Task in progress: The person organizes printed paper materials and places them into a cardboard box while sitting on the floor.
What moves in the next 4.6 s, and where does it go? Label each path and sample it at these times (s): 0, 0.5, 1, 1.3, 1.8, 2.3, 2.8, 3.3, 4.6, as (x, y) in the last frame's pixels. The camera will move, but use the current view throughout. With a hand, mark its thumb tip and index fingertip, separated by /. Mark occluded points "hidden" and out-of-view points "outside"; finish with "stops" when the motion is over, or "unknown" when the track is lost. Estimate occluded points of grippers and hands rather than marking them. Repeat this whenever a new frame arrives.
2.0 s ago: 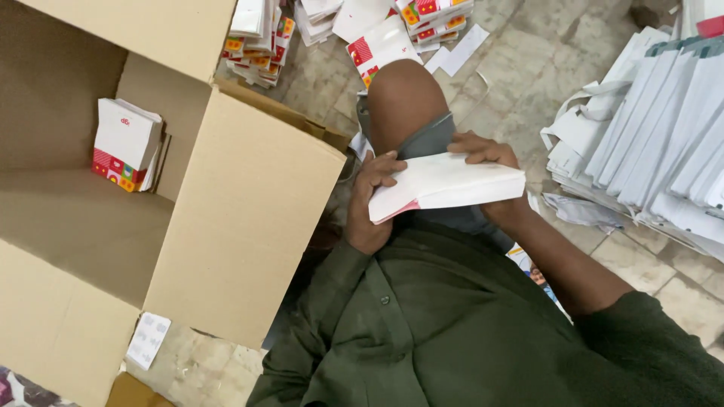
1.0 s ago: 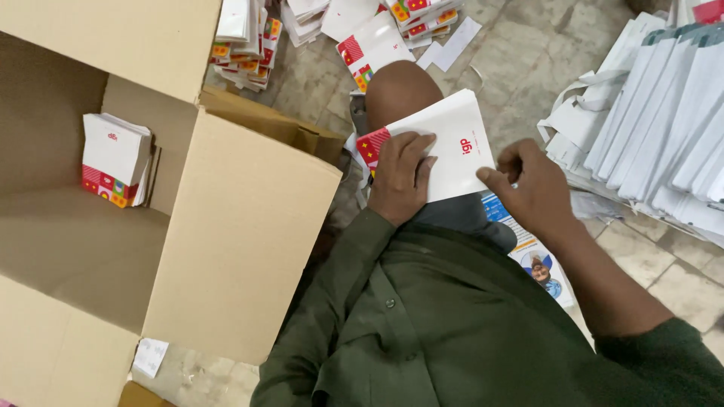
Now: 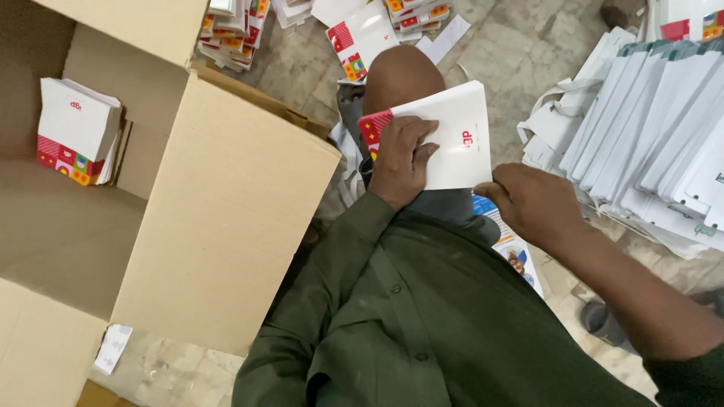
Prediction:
stack of white and red printed igp cards: (430, 141) (427, 137) (431, 139) (427, 138) (418, 142) stops
left hand: (434, 147)/(432, 125) (437, 148)/(438, 127) (429, 140)/(429, 128) (447, 168)/(424, 109) (442, 159)/(418, 110) (420, 151)/(418, 131) (437, 158)/(419, 135) (419, 145)/(417, 123) (433, 155)/(421, 122)
right hand: (475, 194)/(499, 194) (434, 173)/(469, 180) (461, 202)/(470, 200) (464, 202)/(465, 197) (449, 202)/(459, 197) (450, 200)/(454, 194) (443, 200)/(454, 194) (442, 200)/(451, 195) (438, 203)/(454, 199)

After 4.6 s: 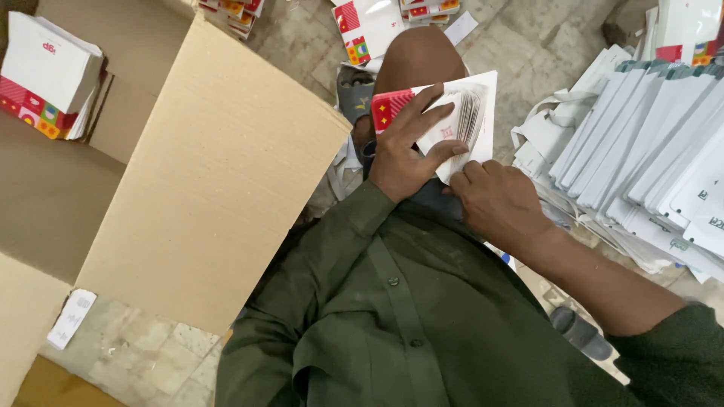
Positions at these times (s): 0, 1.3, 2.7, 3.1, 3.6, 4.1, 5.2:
right hand: (447, 193)/(464, 191) (448, 195)/(464, 193) (471, 193)/(471, 189) (475, 197)/(468, 187) (468, 199)/(466, 191) (460, 194)/(475, 190) (466, 193)/(458, 188)

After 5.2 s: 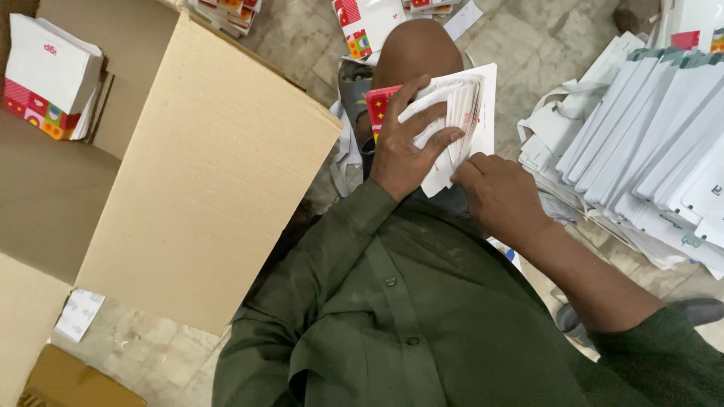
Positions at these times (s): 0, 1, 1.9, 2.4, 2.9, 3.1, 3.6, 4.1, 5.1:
left hand: (458, 136)/(447, 109) (472, 144)/(455, 106) (459, 138)/(448, 105) (461, 151)/(483, 133) (438, 148)/(471, 122) (435, 152)/(470, 114) (474, 160)/(457, 110) (466, 147)/(450, 116) (460, 145)/(446, 120)
right hand: (468, 186)/(460, 181) (472, 185)/(465, 180) (465, 184)/(484, 181) (486, 161)/(496, 171) (463, 172)/(485, 182) (472, 178)/(486, 182) (482, 188)/(480, 184) (480, 190)/(481, 189) (469, 187)/(477, 187)

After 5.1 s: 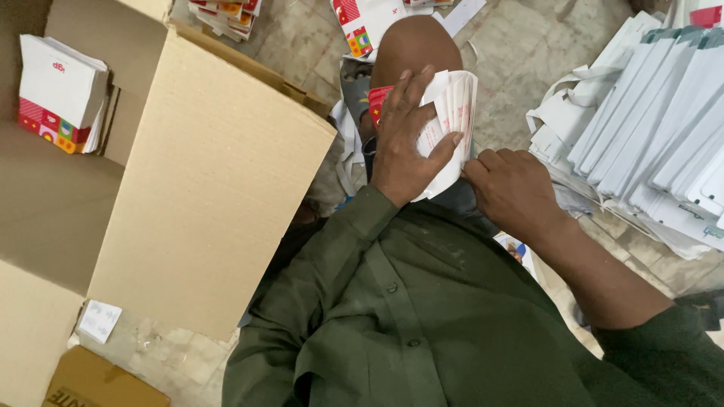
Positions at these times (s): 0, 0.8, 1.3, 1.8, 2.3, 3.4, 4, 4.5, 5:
stack of white and red printed igp cards: (428, 130) (430, 131) (436, 131) (428, 133) (428, 133) (428, 134) (435, 130) (437, 130) (459, 123)
left hand: (455, 137)/(439, 112) (450, 139)/(455, 102) (450, 144)/(455, 106) (468, 152)/(451, 108) (461, 145)/(448, 110) (462, 147)/(447, 108) (464, 146)/(450, 96) (460, 137)/(456, 86) (385, 129)/(365, 80)
right hand: (468, 179)/(476, 179) (469, 181)/(477, 177) (474, 184)/(487, 177) (479, 182)/(476, 175) (480, 184)/(476, 179) (473, 182)/(470, 177) (451, 212)/(488, 137) (446, 178)/(488, 132) (474, 152)/(503, 115)

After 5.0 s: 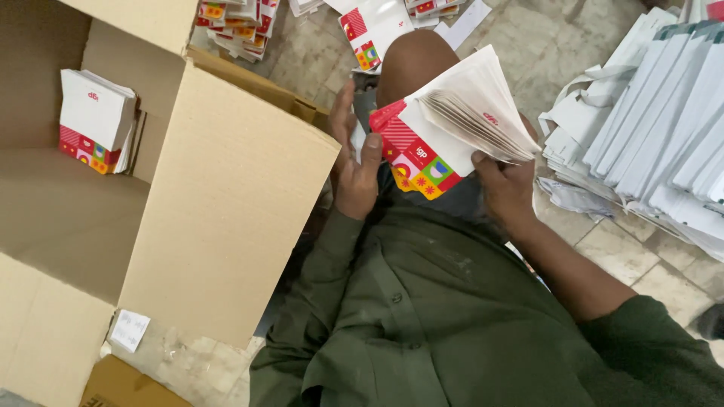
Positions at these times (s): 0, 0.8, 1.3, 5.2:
stack of white and red printed igp cards: (450, 127) (438, 137) (457, 153) hidden
left hand: (376, 138)/(355, 93) (391, 161)/(366, 137) (417, 168)/(396, 144) (421, 164)/(422, 151)
right hand: (471, 154)/(497, 115) (489, 166)/(490, 127) (472, 162)/(497, 133) unknown

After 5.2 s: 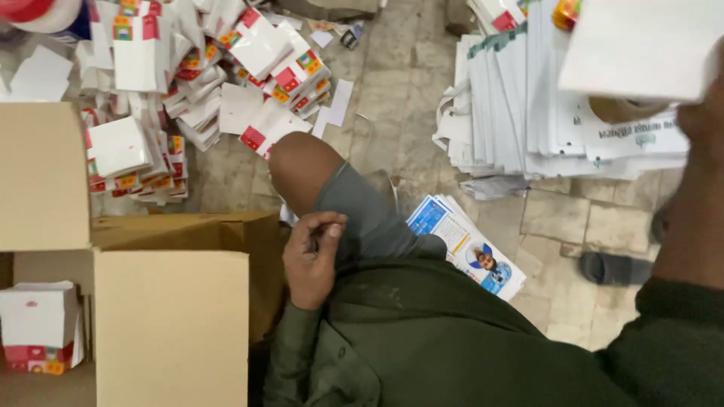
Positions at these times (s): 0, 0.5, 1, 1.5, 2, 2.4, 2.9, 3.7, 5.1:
stack of white and red printed igp cards: hidden (338, 191) (364, 241) (347, 219) (349, 207) (331, 205) (335, 192) (341, 192) (331, 196)
left hand: (335, 226)/(333, 215) (343, 217)/(324, 191) (369, 254)/(361, 220) (316, 252)/(293, 235) (311, 238)/(298, 229) (304, 229)/(250, 215) (355, 204)/(333, 172) (356, 208)/(344, 190) (353, 205)/(325, 184)

